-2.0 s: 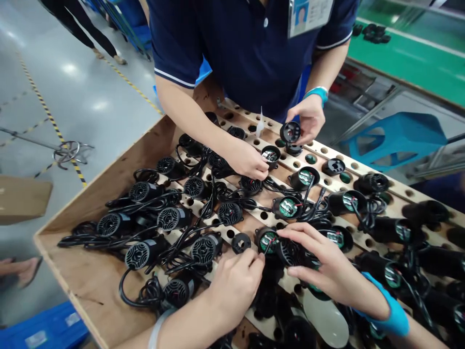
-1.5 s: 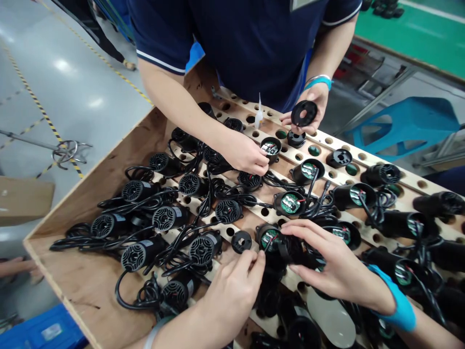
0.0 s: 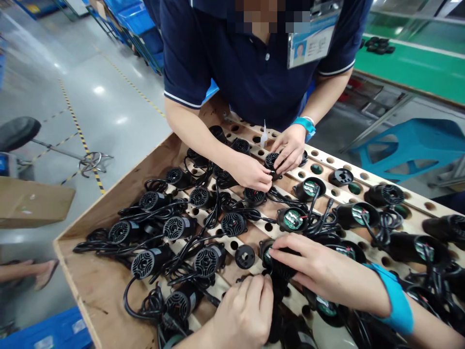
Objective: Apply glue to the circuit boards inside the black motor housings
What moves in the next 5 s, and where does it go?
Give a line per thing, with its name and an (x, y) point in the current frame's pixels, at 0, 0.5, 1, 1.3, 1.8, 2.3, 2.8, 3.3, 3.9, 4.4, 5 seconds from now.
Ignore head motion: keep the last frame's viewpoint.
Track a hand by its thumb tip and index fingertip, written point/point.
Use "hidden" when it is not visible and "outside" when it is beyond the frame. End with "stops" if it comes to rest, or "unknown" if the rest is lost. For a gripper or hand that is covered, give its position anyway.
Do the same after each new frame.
black round grille cap: (280, 262) (276, 261) (275, 261) (273, 260) (271, 259) (270, 257) (270, 256) (275, 258) (274, 259) stops
left hand: (263, 298)/(270, 279) (262, 298)/(269, 276) (261, 294)/(268, 275) (261, 294)/(267, 275) (260, 292)/(267, 276) (260, 266)/(265, 260) (273, 264)/(267, 252) (277, 268)/(273, 242) (276, 247)/(274, 248) stops
right hand: (298, 268)/(268, 260) (289, 265)/(264, 264) (285, 264)/(263, 265) (280, 266)/(260, 267) (279, 267)/(261, 260) (277, 273)/(267, 266) (282, 267)/(268, 262) (276, 266)/(272, 240) (277, 259)/(271, 239) (279, 258)/(271, 240) (276, 263)/(270, 238)

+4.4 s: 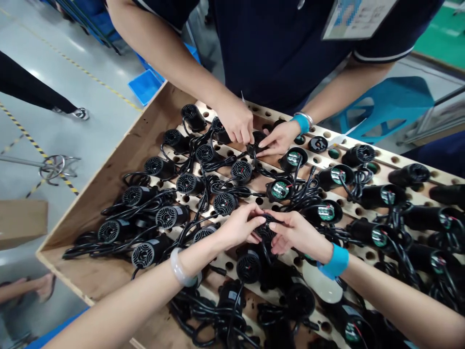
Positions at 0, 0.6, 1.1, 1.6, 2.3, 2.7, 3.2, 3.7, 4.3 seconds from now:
left hand: (266, 219)/(265, 219) (267, 219)/(264, 219) (270, 214)/(263, 221) (263, 230)/(265, 218) (263, 230)/(263, 215) (266, 233)/(263, 221) (267, 219)/(263, 224) (269, 221)/(264, 223) (266, 226)/(270, 219)
right hand: (270, 226)/(262, 213) (268, 230)/(261, 211) (266, 225)/(260, 211) (267, 227)/(261, 212) (268, 235)/(261, 214) (267, 236)/(260, 215) (267, 235)/(261, 214) (269, 239)/(264, 230) (263, 238)/(259, 219)

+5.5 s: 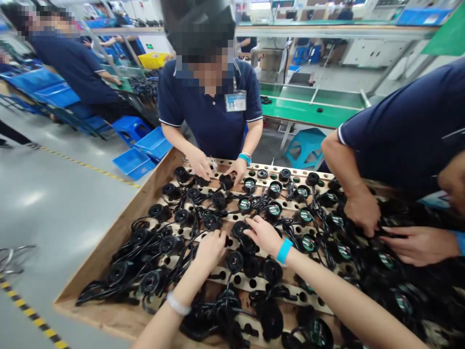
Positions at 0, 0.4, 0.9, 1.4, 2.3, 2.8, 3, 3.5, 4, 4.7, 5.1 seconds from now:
white glue bottle: hidden hidden (272, 170) (301, 219) (303, 215) (341, 222) (366, 251) (444, 341) outside (379, 323) (384, 326)
black round grille cap: hidden (195, 247) (186, 268) hidden hidden hidden hidden hidden hidden hidden hidden
left hand: (223, 245)/(225, 236) (191, 241)/(204, 235) (186, 256)/(196, 257) (278, 255)/(284, 243) (289, 258)/(292, 250) (301, 233)/(299, 238) (318, 239)/(308, 248) (320, 327)/(319, 333) outside/(304, 326) (308, 338)/(305, 337) (304, 337)/(304, 329)
right hand: (246, 231)/(245, 227) (288, 191)/(285, 191) (266, 166)/(269, 165) (302, 217)/(295, 207) (306, 210)/(301, 211) (342, 217)/(336, 218) (369, 244)/(362, 242) (447, 333)/(431, 321) outside/(426, 347) (383, 318)/(370, 307) (388, 321)/(372, 309)

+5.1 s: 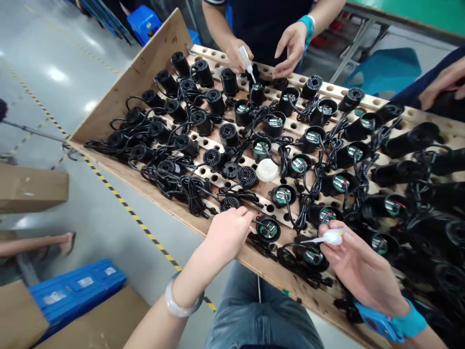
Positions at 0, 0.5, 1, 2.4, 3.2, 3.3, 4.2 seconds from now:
white glue bottle: (332, 237) (347, 264) (330, 265) (305, 244) stops
left hand: (249, 225)/(253, 222) (261, 229)/(272, 225) (251, 222)/(250, 221) (251, 239)/(253, 243) stops
right hand: (340, 233)/(330, 224) (361, 267)/(352, 254) (338, 265)/(336, 257) (297, 241)/(301, 236) stops

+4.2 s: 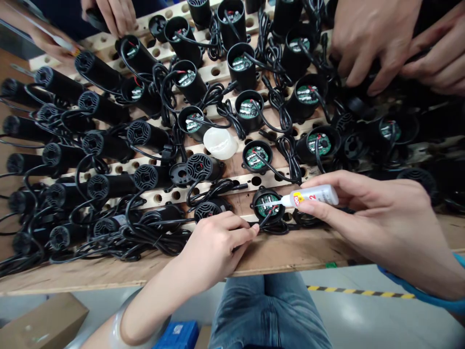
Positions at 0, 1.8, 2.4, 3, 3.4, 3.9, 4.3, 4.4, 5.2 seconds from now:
white glue bottle: (312, 197) hidden (324, 194) (317, 194) (318, 192) (325, 195) (330, 188) (330, 186) (320, 184)
left hand: (257, 236)/(257, 241) (248, 240)/(250, 243) (254, 234)/(253, 242) (255, 234)/(253, 242) (256, 234)/(252, 243) (256, 235)/(256, 242) (258, 241)/(267, 241) stops

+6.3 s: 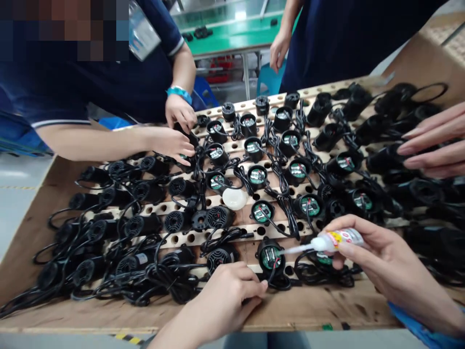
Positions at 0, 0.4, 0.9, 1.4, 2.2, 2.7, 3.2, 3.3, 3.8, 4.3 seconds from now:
white glue bottle: (339, 240) (307, 161) (235, 138) (232, 148) stops
black round grille cap: hidden hidden hidden hidden (233, 319) (277, 313) (302, 259) (299, 261) (277, 257) (275, 262)
left hand: (264, 293)/(265, 300) (251, 301)/(260, 291) (252, 285)/(254, 277) (247, 297)/(253, 279) outside/(245, 248) (257, 294)/(268, 256) (254, 269)/(255, 264) stops
right hand: (329, 243)/(323, 236) (300, 168)/(297, 156) (238, 142)/(236, 137) (227, 150)/(234, 146) (242, 345)/(215, 301) (286, 343)/(265, 288) (302, 268)/(283, 241) (301, 270)/(281, 243) (279, 273)/(272, 245) (280, 276)/(269, 249)

